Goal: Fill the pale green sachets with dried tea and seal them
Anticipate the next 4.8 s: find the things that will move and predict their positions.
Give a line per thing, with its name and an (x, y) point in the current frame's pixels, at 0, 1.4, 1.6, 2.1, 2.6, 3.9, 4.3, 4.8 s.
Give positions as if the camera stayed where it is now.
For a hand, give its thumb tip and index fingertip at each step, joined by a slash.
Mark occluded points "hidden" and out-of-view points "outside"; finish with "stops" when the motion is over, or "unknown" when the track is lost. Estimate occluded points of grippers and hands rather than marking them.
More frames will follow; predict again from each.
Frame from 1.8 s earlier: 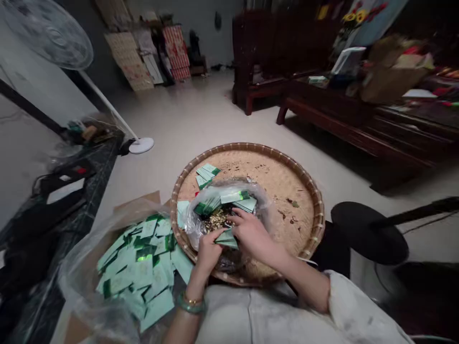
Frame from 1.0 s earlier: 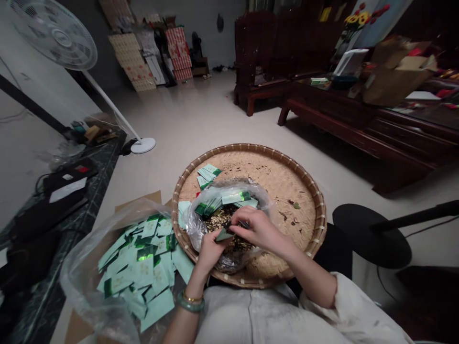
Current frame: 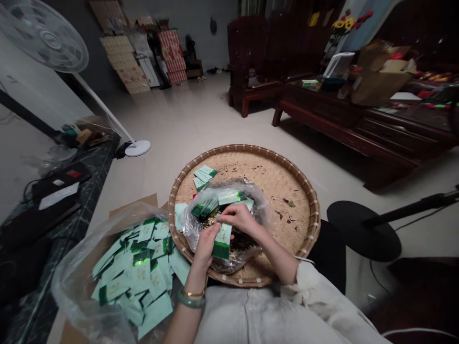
pale green sachet: (222, 241) (221, 243) (220, 243) (220, 241) (220, 240) (227, 247) (170, 229) hidden
left hand: (221, 222)/(227, 226) (229, 237)/(228, 237) (229, 238)/(229, 238) (218, 230)/(226, 238) (218, 229)/(225, 237) (225, 236)/(227, 251) (164, 233)/(184, 215) (216, 228)/(216, 217)
right hand: (217, 219)/(220, 221) (234, 228)/(232, 219) (232, 228)/(230, 224) (232, 224)/(234, 230) (232, 225)/(233, 229) (226, 220)/(226, 225) (225, 206)/(225, 198) (217, 227)/(208, 219)

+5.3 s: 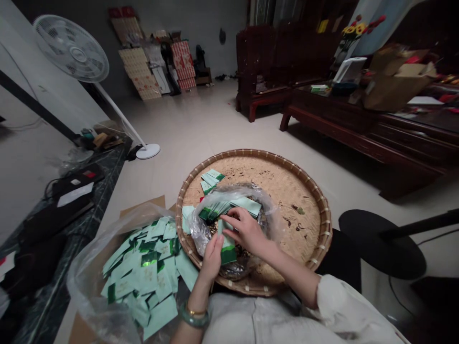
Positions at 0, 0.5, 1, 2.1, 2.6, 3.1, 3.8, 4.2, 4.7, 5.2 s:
pale green sachet: (227, 243) (226, 232) (225, 230) (212, 228) (206, 229) (207, 230) (222, 232) (221, 234) (217, 231) (208, 230)
left hand: (225, 235)/(227, 231) (227, 236)/(231, 234) (219, 230)/(221, 226) (214, 231)/(210, 220) (211, 231)/(206, 223) (211, 232)/(205, 222) (221, 236)/(220, 221) (223, 237)/(222, 221) (218, 235)/(215, 221) (212, 232)/(207, 219)
right hand: (226, 229)/(220, 218) (230, 223)/(228, 226) (228, 232)/(231, 234) (234, 229)/(228, 229) (226, 253)/(218, 237) (227, 248)/(219, 240) (235, 231)/(227, 230) (236, 232)/(224, 230) (234, 231)/(226, 229) (228, 245)/(222, 242)

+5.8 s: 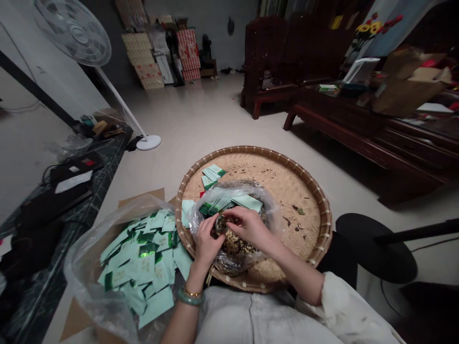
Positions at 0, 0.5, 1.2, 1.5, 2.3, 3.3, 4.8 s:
pale green sachet: (219, 226) (220, 226) (222, 227) (229, 230) (235, 227) (232, 235) (229, 241)
black handheld heat sealer: (251, 229) (251, 229) (251, 229) (251, 229) (251, 229) (251, 229) (244, 223)
left hand: (220, 230)/(219, 214) (221, 230)/(220, 214) (223, 231)/(220, 215) (226, 238)/(225, 222) (238, 241)/(236, 228) (233, 226)/(239, 229) (238, 239)/(237, 236)
right hand: (229, 222)/(221, 216) (226, 230)/(222, 226) (230, 228)/(229, 228) (238, 219)/(236, 223) (233, 217)/(237, 226) (235, 219)/(239, 220) (243, 229)/(238, 221)

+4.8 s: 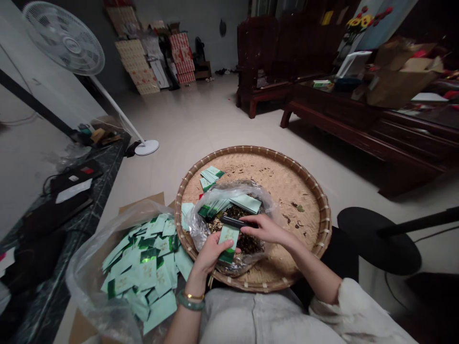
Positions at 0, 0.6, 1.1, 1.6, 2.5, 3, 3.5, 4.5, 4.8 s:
left hand: (236, 240)/(236, 237) (227, 230)/(233, 233) (227, 230)/(232, 233) (222, 230)/(228, 233) (174, 229)/(169, 223) (211, 223)/(211, 219) (217, 225)/(217, 219) (219, 226)/(217, 224) (225, 230)/(222, 227)
right hand: (241, 230)/(236, 222) (241, 225)/(241, 230) (242, 225)/(242, 230) (240, 223)/(238, 224) (244, 206)/(245, 203) (245, 205)/(247, 201) (247, 206)/(248, 202) (241, 216)/(237, 205) (242, 217)/(237, 209)

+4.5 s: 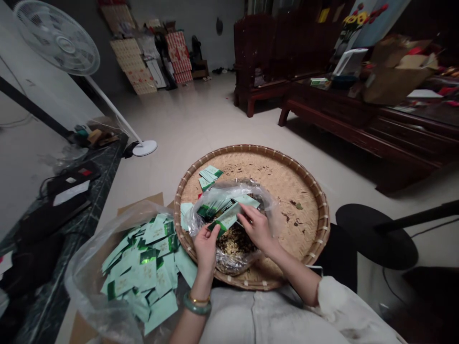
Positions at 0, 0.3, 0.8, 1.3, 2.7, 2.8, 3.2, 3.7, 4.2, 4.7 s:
left hand: (219, 225)/(216, 223) (224, 229)/(221, 227) (225, 230)/(222, 229) (228, 232)/(226, 231) (227, 231)/(225, 230) (227, 231)/(226, 230) (229, 230)/(227, 228) (228, 230)/(226, 228) (227, 230)/(224, 229) (217, 225)/(219, 220)
right hand: (240, 215)/(236, 204) (241, 216)/(236, 208) (242, 214)/(239, 205) (241, 218)/(236, 208) (242, 218)/(236, 209) (242, 217)/(236, 209) (243, 214)/(240, 210) (243, 215)/(239, 207) (239, 215)/(240, 217) (236, 223)/(234, 223)

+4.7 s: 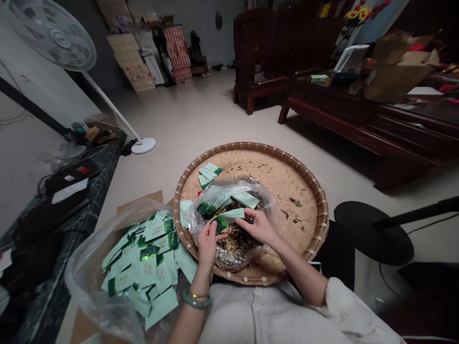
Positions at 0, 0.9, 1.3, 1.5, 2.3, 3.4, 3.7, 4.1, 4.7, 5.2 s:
pale green sachet: (229, 219) (229, 226) (220, 222) (217, 220) (206, 218) (224, 223) stops
left hand: (216, 222)/(219, 218) (226, 233)/(229, 216) (221, 227)/(217, 217) (220, 225)/(214, 215) (212, 221)/(203, 214) (226, 230)/(223, 217) stops
right hand: (235, 220)/(234, 220) (230, 218)/(231, 231) (237, 242)/(230, 226) (238, 251)/(227, 222) (218, 246)/(211, 235) (236, 214)/(231, 207) (232, 221)/(225, 211) (238, 224)/(222, 211) (234, 226)/(225, 217) (233, 223)/(223, 218)

